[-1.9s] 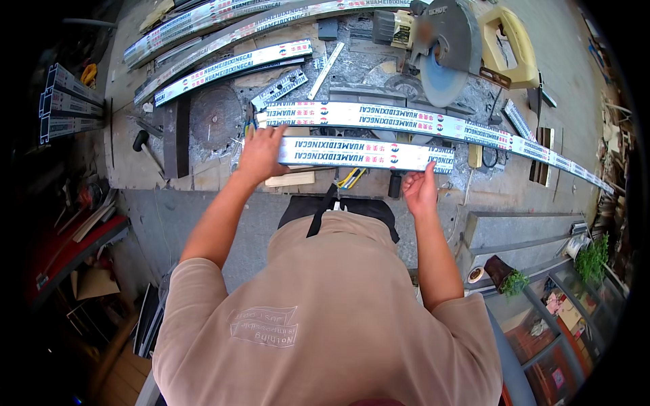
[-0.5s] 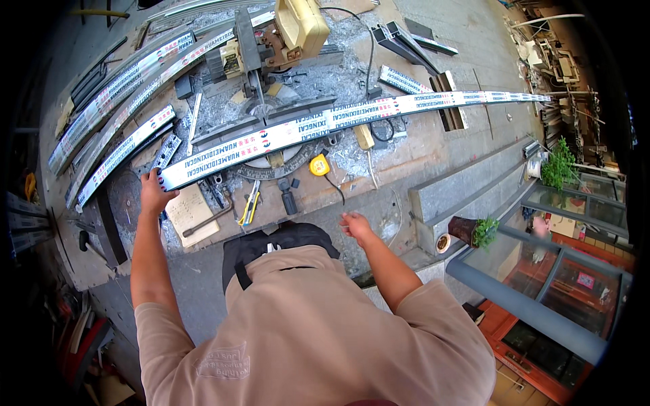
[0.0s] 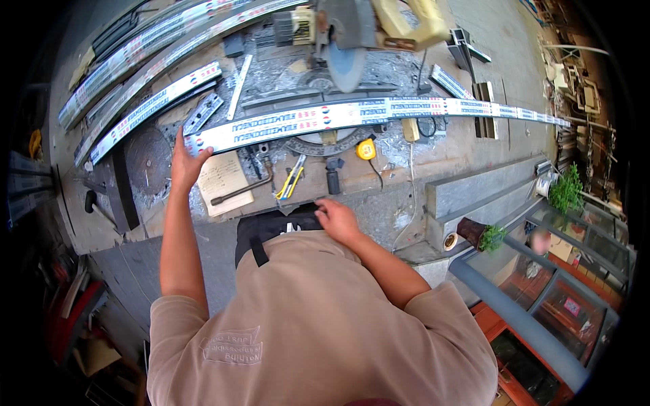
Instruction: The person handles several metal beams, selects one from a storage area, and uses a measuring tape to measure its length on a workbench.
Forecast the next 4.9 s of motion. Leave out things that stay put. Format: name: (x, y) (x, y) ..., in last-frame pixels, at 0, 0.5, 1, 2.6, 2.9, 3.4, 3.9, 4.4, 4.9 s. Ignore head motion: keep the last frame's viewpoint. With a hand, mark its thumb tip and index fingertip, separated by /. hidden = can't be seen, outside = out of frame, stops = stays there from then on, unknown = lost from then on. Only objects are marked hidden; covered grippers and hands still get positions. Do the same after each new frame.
short aluminium profile with printed white film: (289, 123) (275, 129) (260, 131) (248, 131) (255, 128) stops
left hand: (212, 153)/(185, 129) (208, 151)/(202, 147) (212, 146)/(204, 142) stops
right hand: (320, 214)/(321, 205) (243, 158)/(232, 125) (251, 145)/(238, 115) unknown

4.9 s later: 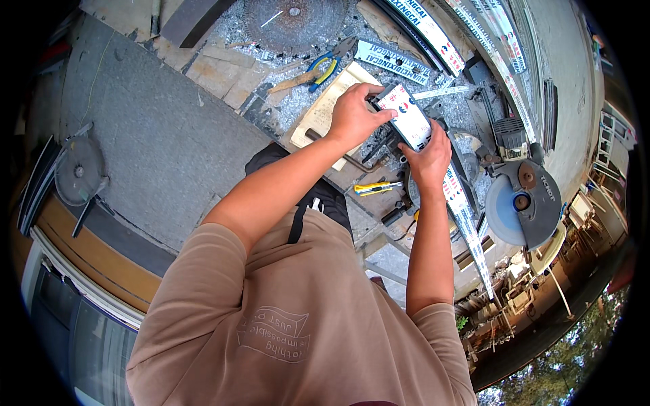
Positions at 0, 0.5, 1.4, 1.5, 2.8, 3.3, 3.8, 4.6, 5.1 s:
left hand: (394, 114)/(380, 93) (394, 116)/(381, 93) (393, 116)/(383, 91) (393, 116)/(383, 91) (394, 114)/(382, 92) (394, 114)/(381, 92) (420, 149)/(436, 133) (415, 127)/(420, 121) (412, 124)/(417, 119)
right hand: (405, 147)/(431, 122) (405, 146)/(430, 122) (404, 145)/(430, 122) (404, 145)/(430, 121) (403, 145)/(428, 123) (403, 146)/(428, 122) (412, 140)/(427, 121) (419, 170)/(446, 146) (425, 174)/(447, 154)

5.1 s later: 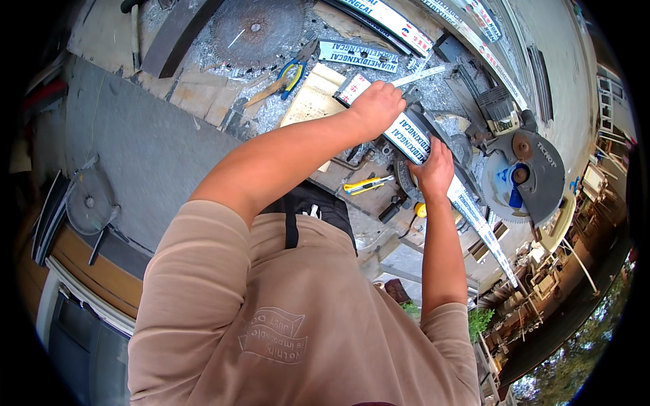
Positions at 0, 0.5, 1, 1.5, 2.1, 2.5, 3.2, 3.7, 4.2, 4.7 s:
short aluminium profile with printed white film: (413, 141) (413, 141) (417, 145) (410, 144) (410, 130) (404, 126) (400, 119) (400, 116) (395, 111) (394, 108)
long aluminium profile with printed white film: (470, 211) (470, 211) (468, 209) (464, 204) (466, 200) (465, 199) (457, 190) (456, 187) (467, 198) (462, 198)
left hand: (389, 114)/(393, 108) (387, 113)/(393, 106) (387, 122)/(400, 113) (370, 121)/(391, 108) (339, 78)/(358, 60) (324, 67)/(344, 49) (337, 100)/(388, 63) (380, 120)/(403, 97) stops
right hand: (414, 163)/(433, 139) (413, 163)/(433, 138) (413, 163)/(430, 139) (404, 158)/(427, 139) (441, 167)/(418, 161) (432, 158)/(415, 154) (429, 152)/(415, 149) (424, 147)/(411, 145) (472, 201)/(461, 197) (569, 206)/(567, 195)

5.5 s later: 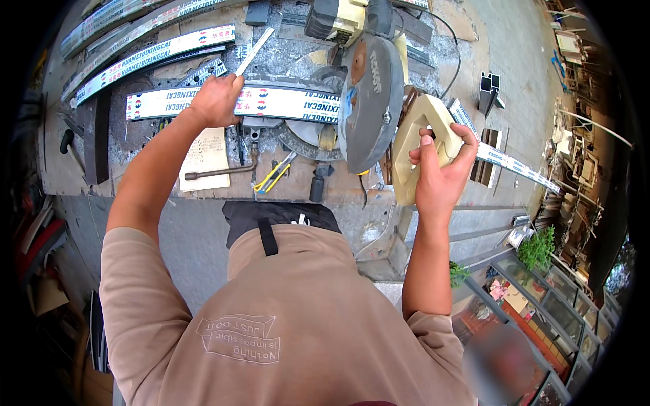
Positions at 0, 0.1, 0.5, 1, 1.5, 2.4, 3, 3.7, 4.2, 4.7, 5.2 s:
short aluminium profile with printed white film: (236, 101) (236, 101) (235, 101) (236, 100) (235, 100) (226, 93) (222, 93) (217, 96) (206, 121) (129, 93) (150, 83)
miter saw with cream handle: (384, 107) (384, 106) (377, 115) (393, 91) (384, 107) (373, 118) (372, 114) (364, 103) (397, 69) (400, 66) (406, 67)
left hand: (234, 116)/(236, 89) (234, 116)/(235, 89) (235, 116)/(236, 88) (234, 116)/(236, 87) (234, 118)/(236, 89) (228, 112)/(230, 83) (222, 107)/(227, 76) (221, 115)/(227, 84) (217, 132)/(217, 107) (135, 106)/(136, 81) (158, 85)/(160, 63)
right hand: (429, 138)/(450, 127) (428, 139)/(449, 127) (411, 157)/(433, 147) (448, 92)/(459, 82) (426, 132)/(442, 119) (394, 157)/(414, 147) (380, 164)/(400, 154) (383, 147)/(405, 133) (468, 52)/(465, 52) (473, 45)/(470, 48) (481, 51)/(477, 54)

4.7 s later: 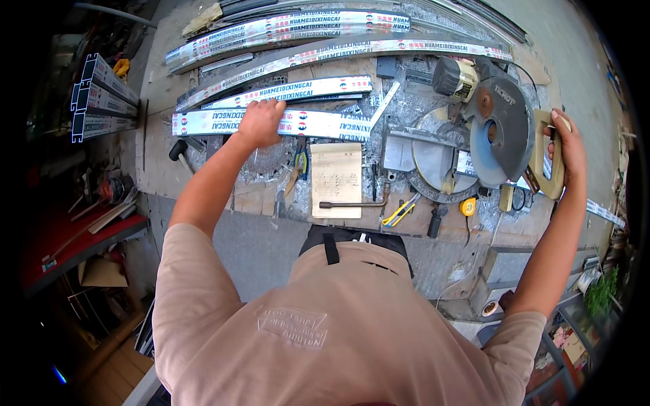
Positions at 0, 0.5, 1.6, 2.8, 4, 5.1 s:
short aluminium profile with printed white film: (272, 123) (289, 117) (282, 109) stops
long aluminium profile with printed white film: (520, 181) (520, 181) (520, 181) (520, 181) (548, 188) (551, 267)
miter saw with cream handle: (508, 132) (510, 130) (507, 94) (517, 111) stops
left hand: (277, 135)/(279, 113) (294, 119)/(297, 100) (299, 249)/(286, 232) (320, 210)/(313, 198) (357, 293)/(350, 287) (364, 260)/(359, 254)
right hand: (554, 114)/(551, 112) (558, 115)/(555, 114) (521, 45)/(517, 56) outside (511, 176)/(506, 181) (541, 274)/(535, 261)

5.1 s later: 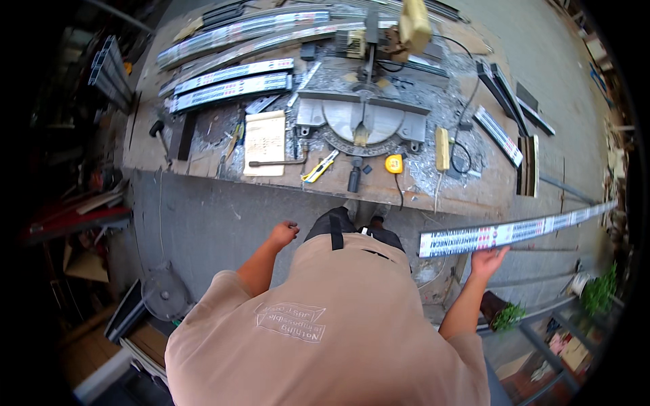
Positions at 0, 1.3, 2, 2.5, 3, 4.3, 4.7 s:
long aluminium profile with printed white film: (518, 231) (524, 224) (519, 239) (522, 257) (538, 280) (533, 291) (541, 279)
left hand: (298, 229)/(296, 226) (300, 230)/(299, 228) (302, 229)/(300, 228) (301, 228)/(298, 226) (323, 232)/(320, 227) (346, 236)/(342, 229) (340, 232)/(335, 227)
right hand: (509, 247)/(500, 233) (517, 241)/(505, 226) (512, 257)/(503, 243) (499, 276)/(495, 267) (476, 312)/(470, 306) (467, 329)/(460, 320) (470, 320)/(462, 312)

